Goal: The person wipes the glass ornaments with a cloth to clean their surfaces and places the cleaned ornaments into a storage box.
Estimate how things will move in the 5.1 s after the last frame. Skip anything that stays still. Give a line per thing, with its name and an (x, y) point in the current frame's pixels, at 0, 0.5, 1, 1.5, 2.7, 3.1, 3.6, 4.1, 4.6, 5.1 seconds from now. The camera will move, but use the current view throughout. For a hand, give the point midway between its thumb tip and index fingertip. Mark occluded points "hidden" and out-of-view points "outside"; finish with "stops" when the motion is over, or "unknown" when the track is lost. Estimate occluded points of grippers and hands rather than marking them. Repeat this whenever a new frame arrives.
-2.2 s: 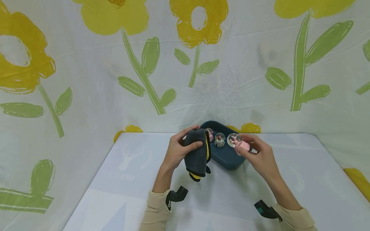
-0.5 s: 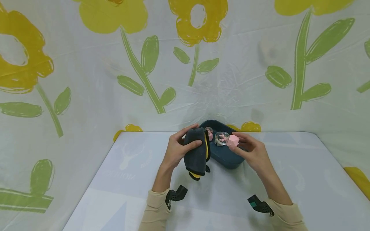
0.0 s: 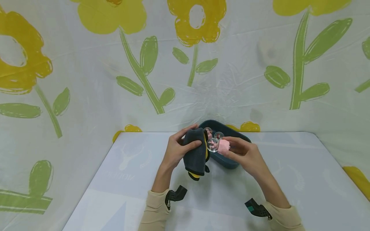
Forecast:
left hand: (197, 134) (199, 135) (202, 136) stops
right hand: (222, 146) (217, 148) (216, 147) (216, 151) (217, 148) (216, 151) (216, 150) (218, 146) (217, 148) (215, 151)

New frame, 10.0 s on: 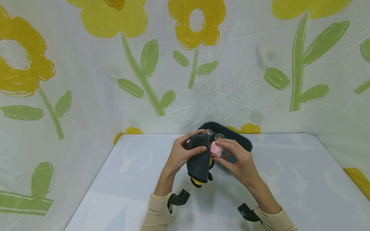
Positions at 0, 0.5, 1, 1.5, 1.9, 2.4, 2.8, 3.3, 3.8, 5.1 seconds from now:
glass snow globe with pink base: (213, 149) (213, 149) (216, 146) (221, 145) (225, 145) (225, 148) (226, 145) (226, 144) (225, 142) (216, 149)
right hand: (215, 153) (215, 152) (221, 149) (223, 147) (225, 145) (225, 144) (226, 145) (225, 145) (226, 143) (217, 151)

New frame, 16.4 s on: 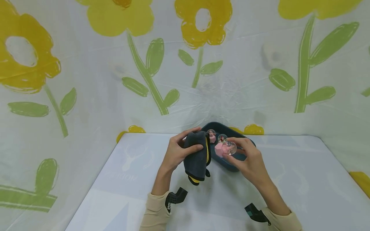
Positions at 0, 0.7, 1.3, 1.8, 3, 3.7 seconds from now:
glass snow globe with pink base: (225, 149) (229, 146) (233, 145) (234, 142) (234, 144) (234, 147)
right hand: (225, 149) (231, 145) (235, 142) (234, 140) (235, 141) (234, 144)

